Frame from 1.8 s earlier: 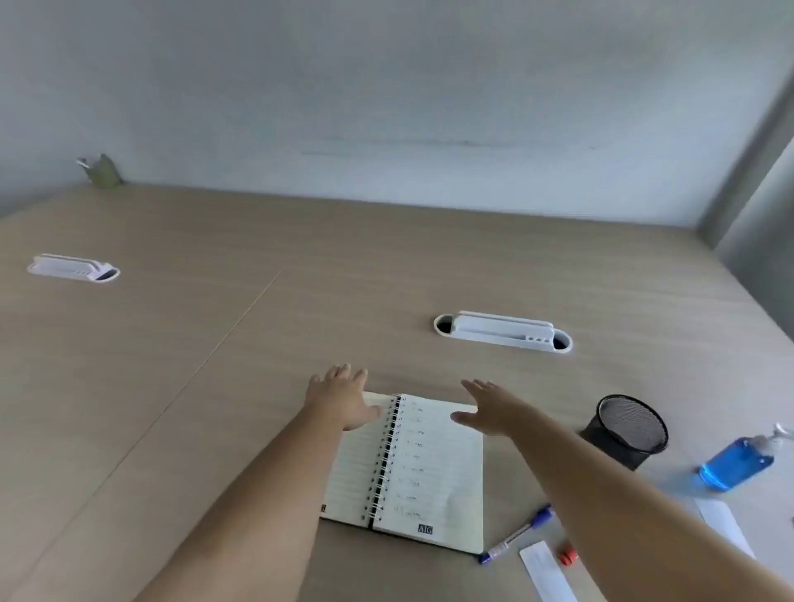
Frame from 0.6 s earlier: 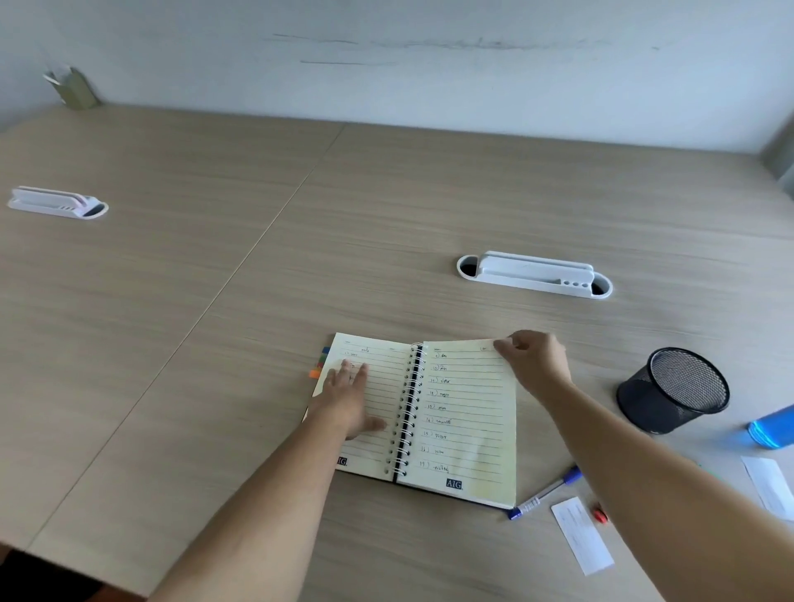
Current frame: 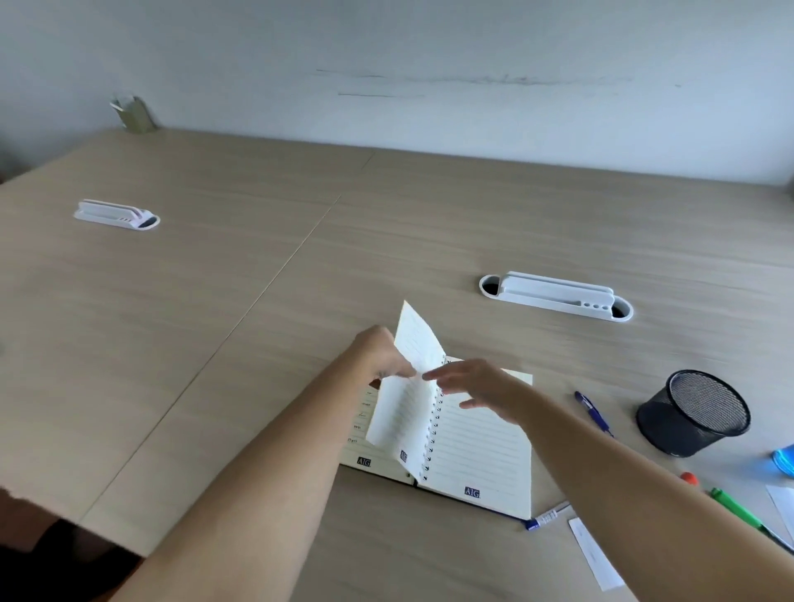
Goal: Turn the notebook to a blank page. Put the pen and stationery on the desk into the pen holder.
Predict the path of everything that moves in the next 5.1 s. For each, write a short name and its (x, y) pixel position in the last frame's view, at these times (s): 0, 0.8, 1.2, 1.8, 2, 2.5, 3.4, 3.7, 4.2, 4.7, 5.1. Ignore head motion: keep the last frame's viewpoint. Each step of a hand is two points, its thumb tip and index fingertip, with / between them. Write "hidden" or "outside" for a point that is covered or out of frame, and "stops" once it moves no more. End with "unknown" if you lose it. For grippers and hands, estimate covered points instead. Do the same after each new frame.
spiral notebook: (431, 422) (429, 420) (428, 421) (429, 421) (440, 410) (477, 341) stops
blue ballpoint pen: (553, 513) (553, 513) (553, 513) (553, 513) (553, 513) (553, 513) (553, 513) (553, 513) (577, 483) (726, 341) (697, 387)
orange-capped marker: (689, 479) (689, 479) (689, 479) (689, 479) (689, 479) (689, 479) (689, 479) (689, 479) (692, 513) outside (746, 403)
left hand: (422, 370)/(394, 360) (362, 390)/(355, 343) (412, 433)/(422, 384) (371, 477)/(395, 415) (385, 458)/(406, 402) (428, 380)/(444, 333) (523, 398)/(516, 382) (587, 491)/(567, 470) (581, 481)/(576, 479) (731, 336)/(725, 334) (704, 380)/(702, 380)
right hand: (437, 383)/(424, 377) (472, 433)/(495, 361) (473, 433)/(493, 367) (460, 504)/(465, 418) (481, 486)/(483, 407) (515, 400)/(519, 343) (614, 412)/(599, 411) (688, 501)/(644, 484) (670, 494)/(649, 483) outside (733, 396)/(720, 379)

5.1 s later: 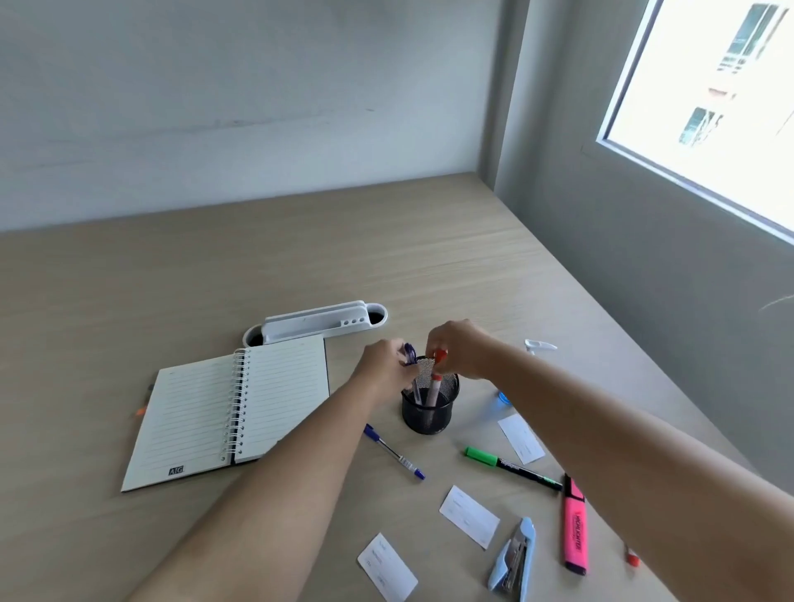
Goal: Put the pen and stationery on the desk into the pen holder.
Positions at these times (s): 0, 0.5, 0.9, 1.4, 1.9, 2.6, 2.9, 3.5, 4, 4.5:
blue ballpoint pen: (413, 375) (420, 353) stops
blue ballpoint pen: (392, 451) (392, 451) (384, 445) (390, 439) (372, 337) (405, 371) (411, 370) (412, 354) stops
light blue stapler: (514, 561) (514, 561) (514, 561) (497, 515) (440, 364) (440, 391) stops
green and black marker: (512, 469) (512, 469) (512, 469) (512, 469) (512, 469) (512, 469) (512, 469) (512, 469) (514, 468) (477, 440)
pink highlighter: (574, 526) (574, 526) (574, 526) (574, 526) (574, 526) (574, 526) (574, 526) (574, 526) (583, 528) (558, 429)
left hand: (414, 367)/(413, 368) (381, 402)/(382, 403) (401, 440)/(389, 464) (393, 442)/(392, 451) (374, 326)/(383, 343) (412, 375)/(401, 372) (418, 359)/(406, 357) (487, 398)/(474, 397) (477, 451)/(483, 443) (489, 424)/(482, 416)
right hand: (438, 370)/(429, 358) (495, 432)/(476, 425) (539, 532)/(495, 506) (516, 515)/(498, 491) (451, 349)/(461, 353) (439, 388)/(435, 381) (440, 379)/(438, 368) (546, 390)/(547, 396) (580, 496)/(590, 501) (541, 407)/(563, 412)

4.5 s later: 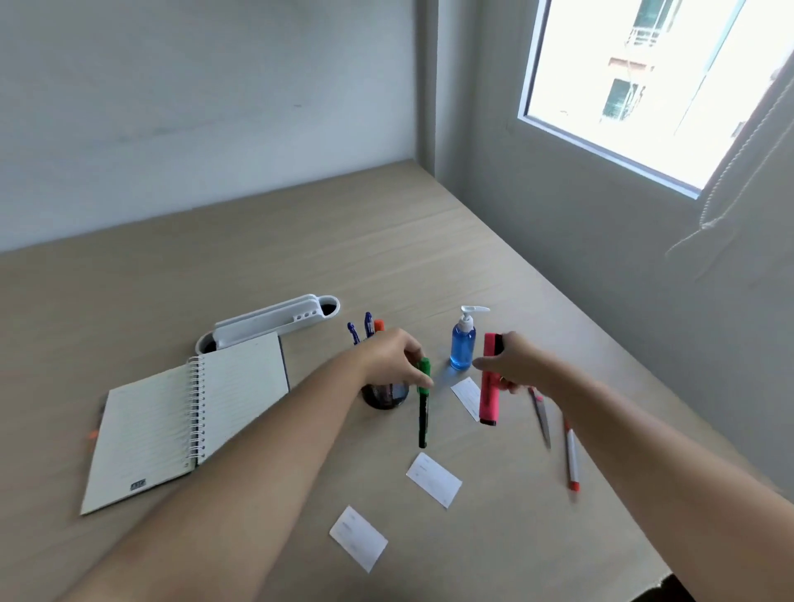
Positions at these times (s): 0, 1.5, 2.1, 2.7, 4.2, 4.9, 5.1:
green and black marker: (423, 402) (361, 354) (361, 354) (361, 354) (361, 354) hidden hidden
pink highlighter: (490, 379) (379, 371) stops
pink-handled scissors: (538, 405) (538, 405) (538, 405) (539, 385) (352, 320) (357, 349) (289, 293)
red-capped gray pen: (572, 453) (572, 453) (572, 453) (612, 409) (392, 333) (396, 348) (399, 348)
left hand: (431, 385)/(426, 379) (348, 328)/(348, 314) (502, 384)/(496, 388) (544, 386)/(518, 376) (353, 319)/(349, 314) (357, 354)/(353, 342) (357, 360)/(339, 348)
right hand: (479, 364)/(496, 364) (393, 336)/(382, 330) (566, 412)/(580, 425) (578, 421)/(601, 427) (394, 321)/(391, 316) (404, 344)/(402, 332) (408, 345)/(404, 337)

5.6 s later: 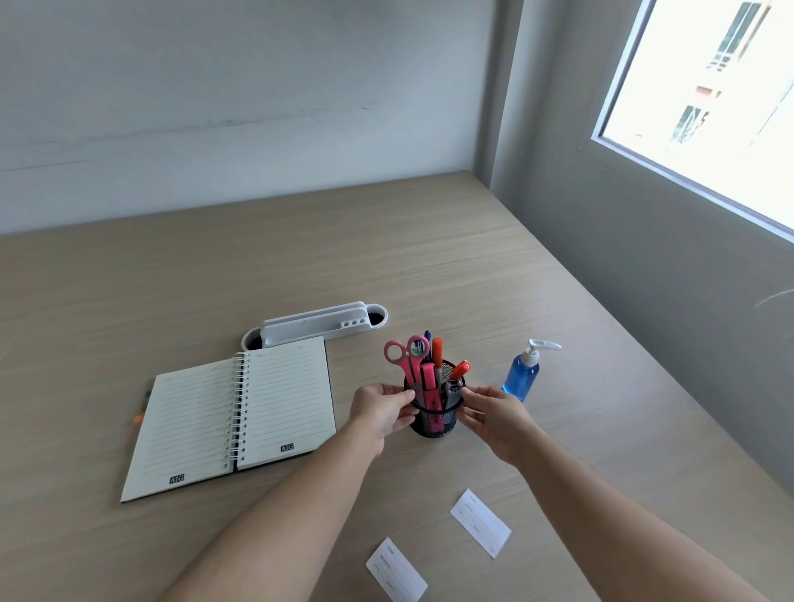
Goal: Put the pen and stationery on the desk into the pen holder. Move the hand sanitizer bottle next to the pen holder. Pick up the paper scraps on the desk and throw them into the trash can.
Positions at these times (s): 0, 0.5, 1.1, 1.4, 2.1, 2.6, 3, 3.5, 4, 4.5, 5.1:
black mesh pen holder: (433, 402) (379, 349) (366, 332) stops
blue hand sanitizer pump bottle: (522, 374) (522, 374) (522, 374) (522, 374) (523, 375) (462, 323) (440, 313) stops
white paper scrap: (396, 571) (396, 571) (396, 571) (396, 571) (396, 571) (396, 571) (396, 571) (396, 571) (396, 571) (405, 570) (390, 533)
left hand: (412, 397)/(408, 395) (359, 346)/(356, 345) (346, 324)/(338, 332) (392, 394)/(384, 403) (542, 350)/(539, 346) (472, 295)/(469, 295) (450, 283)/(446, 284) (445, 334)/(431, 317) (397, 587)/(415, 516) (397, 594)/(410, 549) (410, 561)/(362, 505)
right hand: (459, 394)/(461, 393) (401, 335)/(403, 334) (392, 314)/(396, 322) (468, 404)/(465, 412) (524, 394)/(523, 372) (468, 335)/(463, 320) (446, 321)/(442, 306) (470, 360)/(464, 341) (502, 554)/(448, 489) (504, 556)/(463, 485) (501, 554)/(464, 485)

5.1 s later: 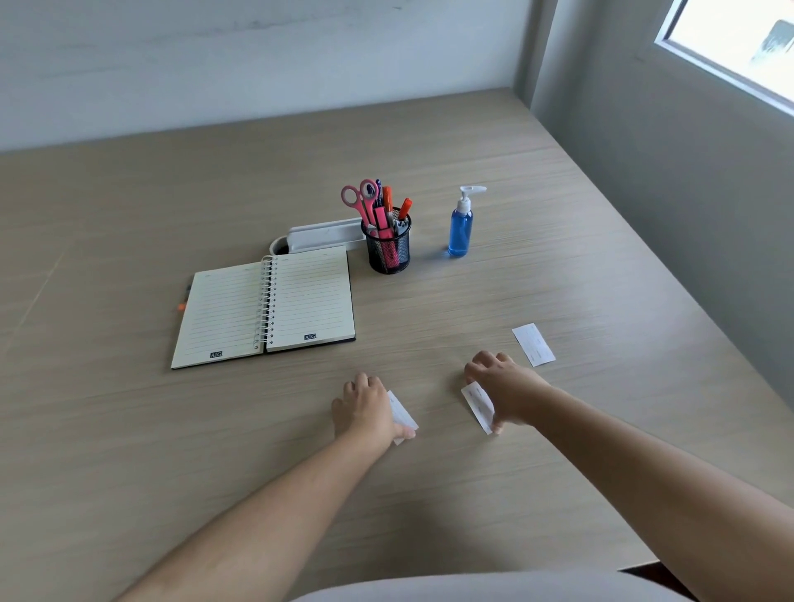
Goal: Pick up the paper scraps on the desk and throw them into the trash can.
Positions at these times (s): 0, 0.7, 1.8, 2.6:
white paper scrap: (398, 416) (416, 367) (447, 366) (522, 392)
white paper scrap: (479, 407) (465, 367) (475, 356) (550, 382)
white paper scrap: (533, 344) (533, 344) (530, 345) (637, 434)
left hand: (414, 433)/(374, 388) (417, 357)/(421, 360) (464, 365)/(464, 358) (530, 393)/(532, 390)
right hand: (496, 434)/(468, 378) (469, 359)/(470, 362) (549, 366)/(525, 317) (649, 435)/(642, 436)

